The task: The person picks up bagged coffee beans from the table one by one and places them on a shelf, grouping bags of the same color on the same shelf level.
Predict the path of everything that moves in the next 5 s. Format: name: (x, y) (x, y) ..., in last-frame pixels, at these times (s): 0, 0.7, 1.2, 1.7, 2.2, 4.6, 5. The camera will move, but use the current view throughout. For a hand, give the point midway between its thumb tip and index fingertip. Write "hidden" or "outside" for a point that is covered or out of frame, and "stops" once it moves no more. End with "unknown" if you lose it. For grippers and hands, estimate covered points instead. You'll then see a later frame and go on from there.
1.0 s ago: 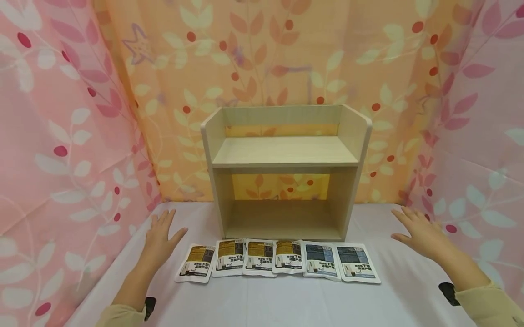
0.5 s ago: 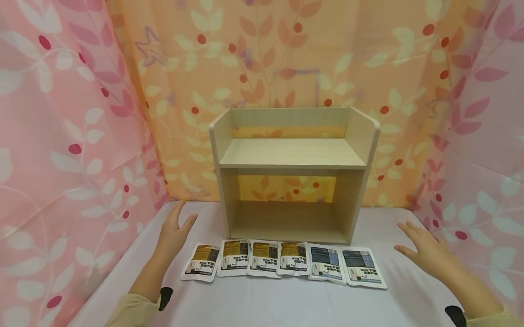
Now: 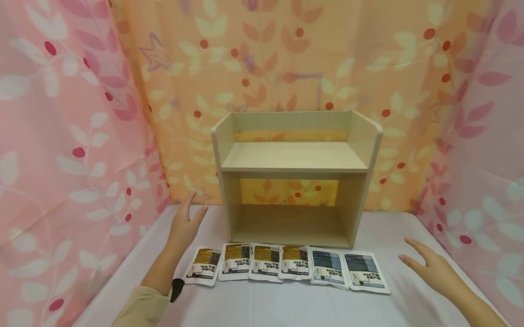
blue and white coffee bag: (365, 272) (365, 272) (365, 272) (365, 272) (365, 272) hidden (372, 254)
left hand: (198, 199) (203, 180) (207, 161) (216, 145) (217, 139) (218, 145) (218, 145)
right hand: (403, 249) (406, 254) (407, 264) (402, 269) (404, 280) unknown

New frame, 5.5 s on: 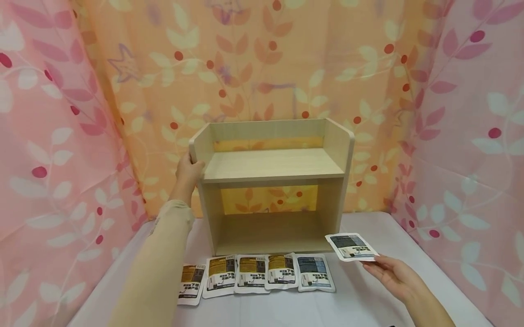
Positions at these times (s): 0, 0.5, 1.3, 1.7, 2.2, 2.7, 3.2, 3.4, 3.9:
blue and white coffee bag: (352, 247) (341, 240) (335, 231) (337, 225) (338, 214) (333, 203) (331, 190) (327, 186) (322, 176)
right hand: (369, 257) (364, 249) (360, 240) (361, 234) (363, 222) (358, 211) (354, 197) (351, 193) (343, 183)

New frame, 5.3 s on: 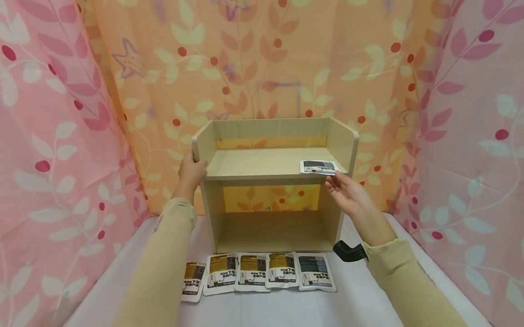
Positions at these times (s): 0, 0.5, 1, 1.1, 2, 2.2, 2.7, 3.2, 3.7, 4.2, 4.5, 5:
right hand: (334, 172) (333, 170) (330, 171) (330, 170) (348, 188) (351, 200) (353, 225) (350, 247) (347, 267) (343, 279) (337, 280) (334, 278)

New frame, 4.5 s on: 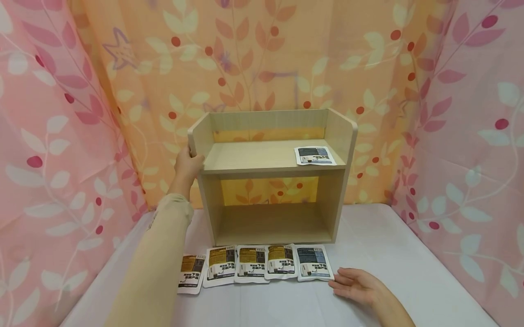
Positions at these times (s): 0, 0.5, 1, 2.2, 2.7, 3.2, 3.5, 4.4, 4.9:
blue and white coffee bag: (313, 263) (313, 260) (312, 258) (315, 258) (321, 251) (322, 240) (323, 235) (316, 229) (311, 225)
right hand: (335, 272) (332, 271) (328, 267) (331, 265) (339, 257) (341, 246) (343, 240) (339, 235) (331, 231)

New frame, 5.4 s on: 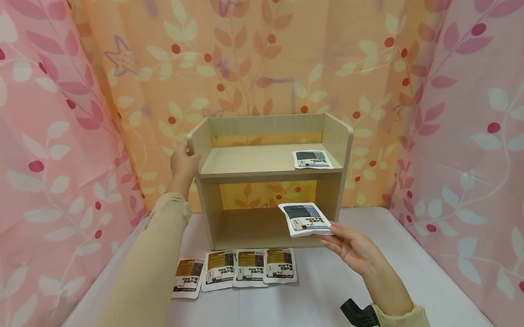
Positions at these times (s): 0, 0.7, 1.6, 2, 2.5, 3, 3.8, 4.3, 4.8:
blue and white coffee bag: (305, 219) (306, 203) (295, 182) (288, 179) (285, 174) (281, 170) (275, 167) (273, 163) (272, 159)
right hand: (327, 226) (328, 210) (316, 187) (310, 184) (306, 180) (300, 175) (293, 169) (289, 163) (288, 161)

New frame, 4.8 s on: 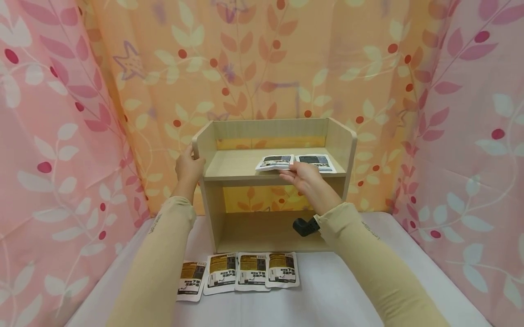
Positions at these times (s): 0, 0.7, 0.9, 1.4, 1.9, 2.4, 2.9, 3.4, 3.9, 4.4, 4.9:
left hand: (197, 150) (197, 150) (197, 151) (199, 157) (194, 177) (190, 210) (178, 234) (168, 250) (162, 265) (162, 277) (160, 284)
right hand: (292, 164) (291, 163) (290, 161) (295, 159) (317, 157) (342, 168) (348, 184) (342, 189) (339, 189) (338, 195) (340, 195)

